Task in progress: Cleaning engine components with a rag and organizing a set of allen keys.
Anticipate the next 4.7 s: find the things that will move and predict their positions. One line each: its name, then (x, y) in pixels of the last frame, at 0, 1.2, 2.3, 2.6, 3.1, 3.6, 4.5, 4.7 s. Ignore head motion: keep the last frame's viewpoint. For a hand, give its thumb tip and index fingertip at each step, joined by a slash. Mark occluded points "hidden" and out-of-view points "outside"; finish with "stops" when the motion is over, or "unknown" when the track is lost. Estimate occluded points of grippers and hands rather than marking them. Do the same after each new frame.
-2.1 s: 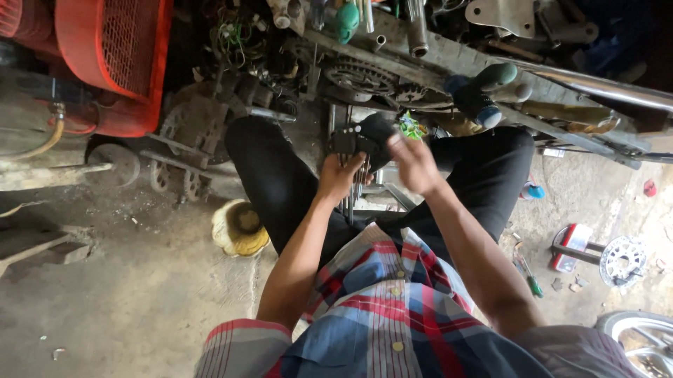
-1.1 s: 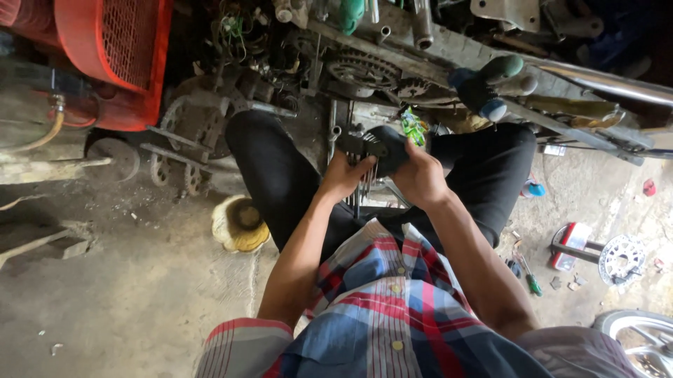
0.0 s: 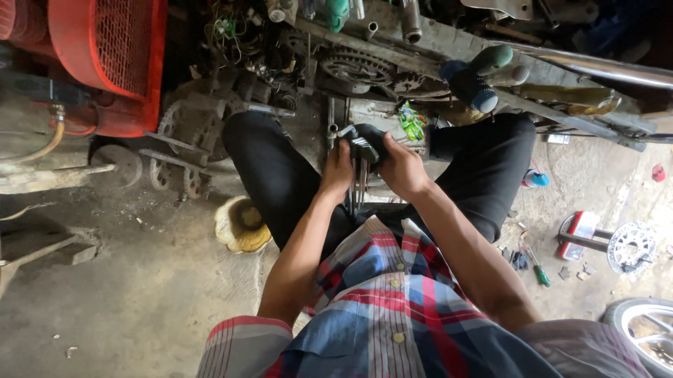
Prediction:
allen key set in grey holder: (355, 160) (353, 144) (352, 155) (354, 148) stops
dark rag: (371, 142) (398, 124) (365, 140) (369, 138) (369, 144) (366, 150) (367, 158) (367, 156)
left hand: (343, 140)/(349, 140) (350, 145)/(353, 146) (350, 141)/(355, 142) (356, 142)/(356, 141) (340, 134)/(342, 142) (344, 133)/(343, 147) (358, 139)/(354, 139) (348, 134)/(345, 130)
right hand: (389, 132)/(363, 134) (432, 113)/(417, 133) (380, 134)/(372, 156) (370, 142)/(373, 159) (367, 159)/(361, 159) (373, 150)/(363, 139) (361, 152)/(362, 158) (366, 153)/(363, 158)

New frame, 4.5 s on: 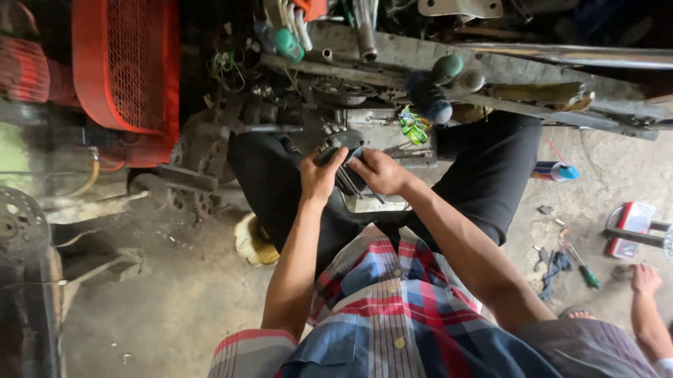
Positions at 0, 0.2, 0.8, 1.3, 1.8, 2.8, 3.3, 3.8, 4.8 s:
allen key set in grey holder: (343, 160) (340, 160) (346, 143) (324, 141) (361, 170) (370, 181) (362, 182) (359, 167) (352, 164)
dark rag: (357, 168) (356, 167) (382, 179) (412, 185) (384, 128) (396, 156) (390, 151) (389, 133) (392, 136)
left hand: (345, 150)/(344, 151) (336, 147)/(335, 143) (339, 144)/(357, 120) (300, 120)/(328, 109) (330, 137)/(377, 142) (376, 180)/(382, 174) (375, 180)/(374, 171) (377, 180)/(360, 163) (359, 173)/(368, 160)
right hand: (351, 162)/(354, 168) (353, 164)/(354, 168) (379, 177)/(376, 184) (410, 179)/(414, 186) (395, 126)/(381, 139) (401, 157)/(392, 149) (385, 155)/(376, 159) (378, 135)/(381, 142) (418, 126)/(389, 126)

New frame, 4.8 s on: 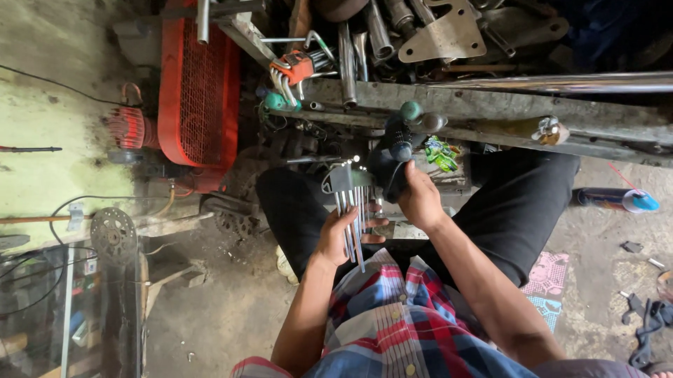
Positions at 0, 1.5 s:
allen key set in grey holder: (350, 200) (325, 189)
dark rag: (389, 173) (365, 189)
left hand: (353, 208)/(368, 195) (338, 193)/(338, 195)
right hand: (412, 163)/(387, 164) (386, 168)/(361, 173)

